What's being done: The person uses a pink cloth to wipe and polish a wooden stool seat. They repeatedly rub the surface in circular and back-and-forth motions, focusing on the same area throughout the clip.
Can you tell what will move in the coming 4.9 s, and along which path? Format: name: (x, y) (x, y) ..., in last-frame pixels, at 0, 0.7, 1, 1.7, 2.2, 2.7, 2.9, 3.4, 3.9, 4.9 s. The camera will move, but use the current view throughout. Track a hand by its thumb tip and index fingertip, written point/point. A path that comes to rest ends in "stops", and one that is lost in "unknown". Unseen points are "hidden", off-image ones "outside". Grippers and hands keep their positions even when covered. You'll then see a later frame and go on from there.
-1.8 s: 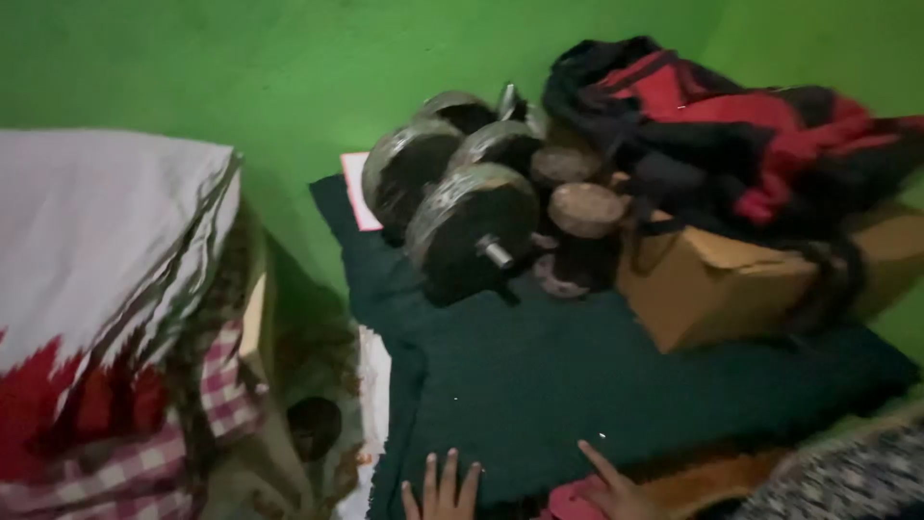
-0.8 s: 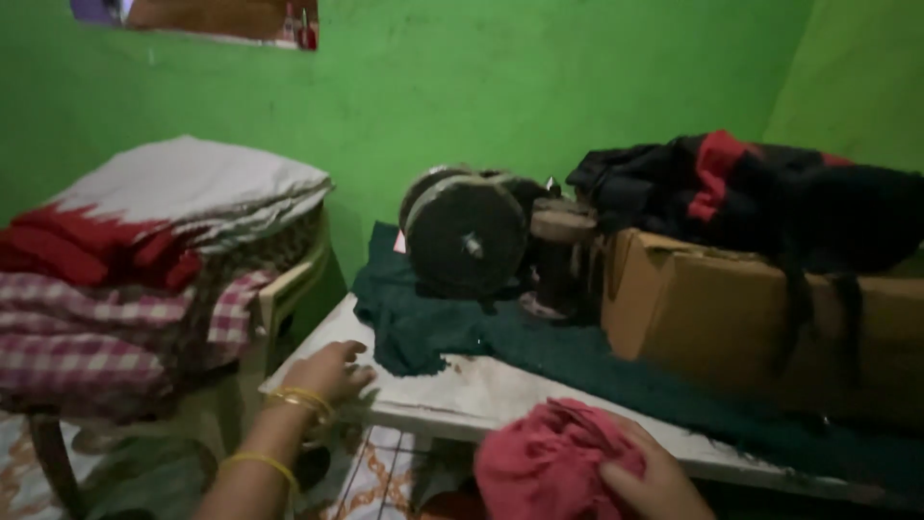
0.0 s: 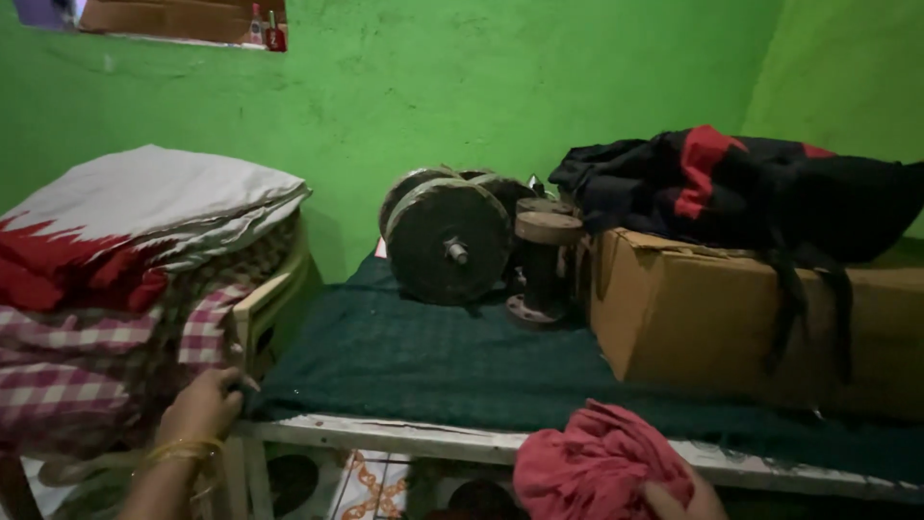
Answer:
pink cloth: (595, 465) outside outside outside outside outside outside outside outside outside
left hand: (234, 399)/(248, 391) (443, 506)/(435, 481) outside/(456, 515) outside outside outside/(465, 518) outside outside (488, 513)/outside (483, 506)/(465, 515)
right hand: (648, 475)/(652, 448) outside outside outside outside outside outside outside outside outside

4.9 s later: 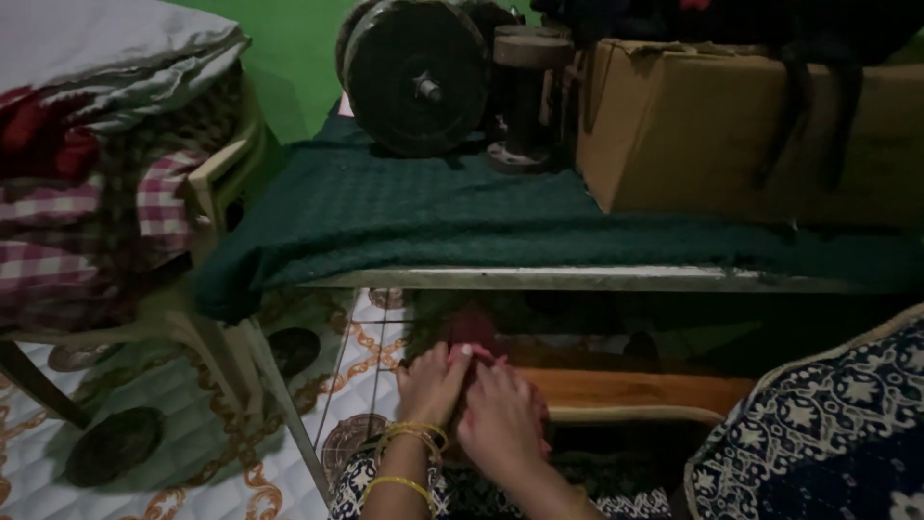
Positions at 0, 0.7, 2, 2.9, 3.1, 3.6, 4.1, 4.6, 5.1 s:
pink cloth: (498, 387) (496, 378) (508, 423) (462, 413) stops
left hand: (466, 352)/(451, 362) (474, 355)/(449, 357) (501, 375)/(466, 349) (503, 388)/(471, 363) (489, 368)/(457, 375) (485, 373)/(451, 366) (474, 386)/(445, 371) (468, 371)/(435, 380) (479, 370)/(445, 373)
right hand: (473, 407)/(480, 387) (475, 408)/(481, 377) (554, 374)/(574, 382) (562, 376)/(578, 387) stops

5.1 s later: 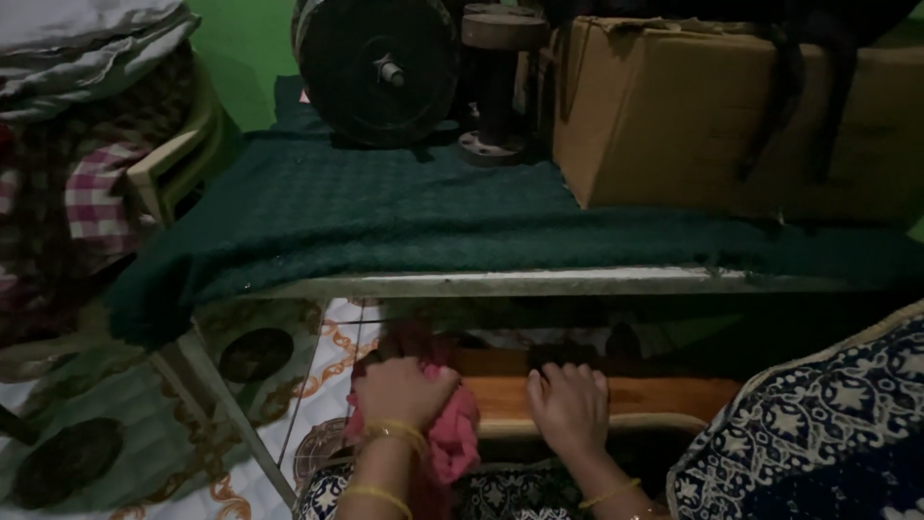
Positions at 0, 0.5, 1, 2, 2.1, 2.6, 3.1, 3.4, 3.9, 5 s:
pink cloth: (430, 419) (426, 419) (427, 419) (428, 411) (431, 413) (437, 408) (440, 405) (453, 402) (454, 403) (611, 408)
left hand: (446, 368)/(414, 372) (452, 383)/(423, 370) (451, 379)/(420, 376) (453, 365)/(425, 378) (456, 365)/(427, 382) (473, 371)/(450, 379) (496, 399)/(470, 366) (490, 370)/(462, 386) (493, 372)/(466, 382) (444, 360)/(422, 353)
right hand: (534, 373)/(548, 385) (533, 371)/(546, 381) (530, 371)/(544, 383) (530, 371)/(546, 385) (532, 372)/(547, 385) (534, 373)/(548, 384) (533, 373)/(547, 384) (533, 371)/(547, 377) (533, 372)/(547, 384) (539, 356)/(560, 359)

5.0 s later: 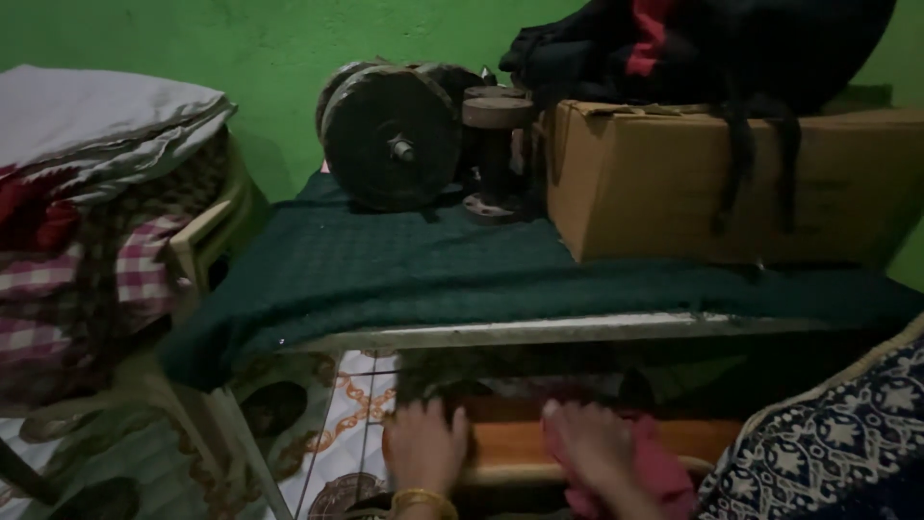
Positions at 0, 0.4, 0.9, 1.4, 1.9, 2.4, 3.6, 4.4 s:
pink cloth: (628, 462) (567, 460) (666, 472) (593, 477) (565, 487) (556, 479) (653, 501) (560, 478)
left hand: (461, 412)/(439, 406) (458, 421)/(438, 430) (469, 422)/(431, 440) (467, 422)/(432, 439) (465, 424)/(437, 441) (461, 426)/(440, 431) (481, 429)/(465, 437) (476, 427)/(462, 432)
right hand: (554, 409)/(574, 412) (472, 450)/(477, 434) (582, 425)/(595, 450) (565, 433)/(575, 434) (546, 440)/(548, 422) (537, 444)/(547, 419) (677, 438)/(678, 440) (544, 418)/(561, 431)

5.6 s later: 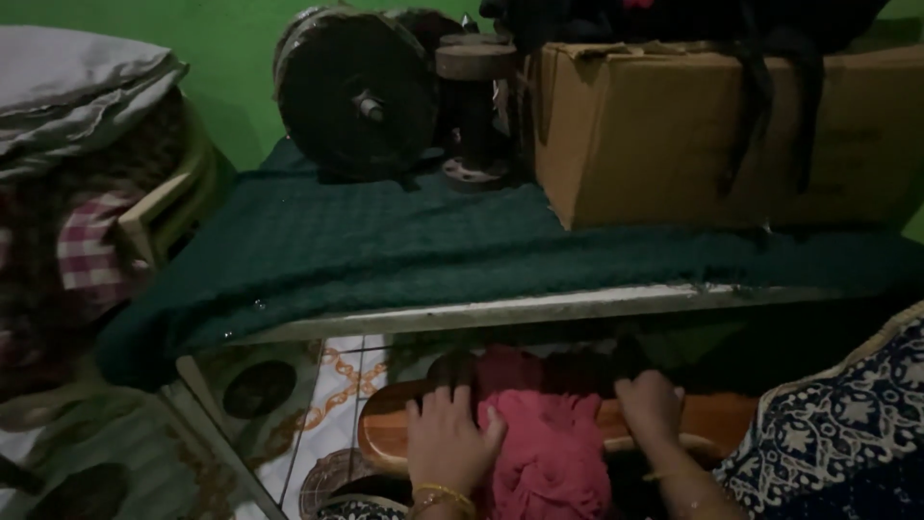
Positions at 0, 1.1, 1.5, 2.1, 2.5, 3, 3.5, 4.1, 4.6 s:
pink cloth: (543, 448) (449, 433) (439, 439) (439, 441) (435, 451) (427, 449) (525, 389) (542, 433) (532, 439)
left hand: (492, 410)/(463, 396) (453, 397)/(433, 408) (433, 391)/(412, 409) (418, 383)/(401, 402) (415, 403)/(392, 413) (408, 426)/(389, 403) (527, 365)/(520, 328) (448, 388)/(426, 390) (433, 384)/(401, 369)
right hand: (624, 380)/(635, 404) (619, 388)/(637, 416) (618, 389)/(635, 416) (618, 392)/(635, 421) (617, 392)/(637, 420) (609, 386)/(628, 412) (555, 363)/(557, 334) (464, 399)/(471, 391) (447, 413)/(460, 411)

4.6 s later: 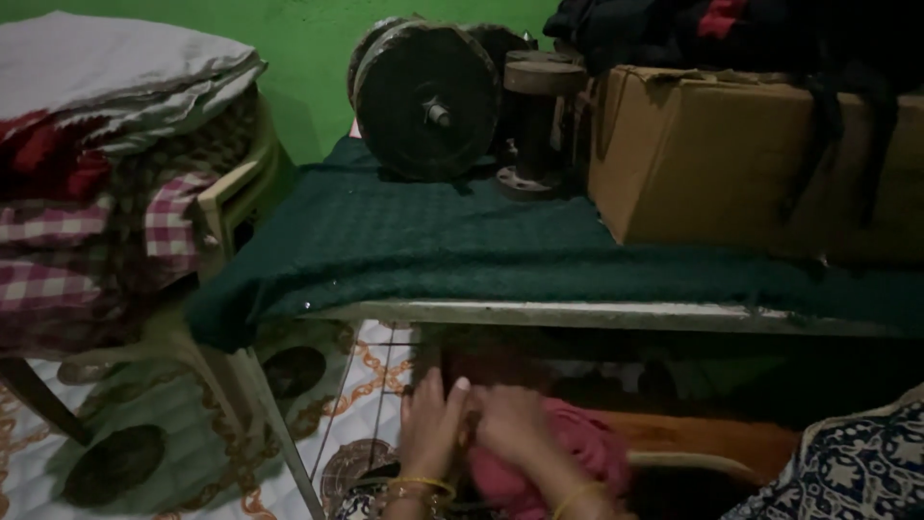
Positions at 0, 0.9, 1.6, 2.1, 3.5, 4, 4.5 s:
pink cloth: (556, 451) (535, 440) (517, 442) (494, 434) (481, 423) stops
left hand: (465, 385)/(433, 368) (479, 388)/(440, 361) (465, 374)/(437, 353) (400, 363)/(417, 353) outside outside outside
right hand: (475, 415)/(486, 416) (446, 406)/(450, 393) (445, 427)/(456, 405) (426, 388)/(437, 393) (416, 419)/(419, 385) stops

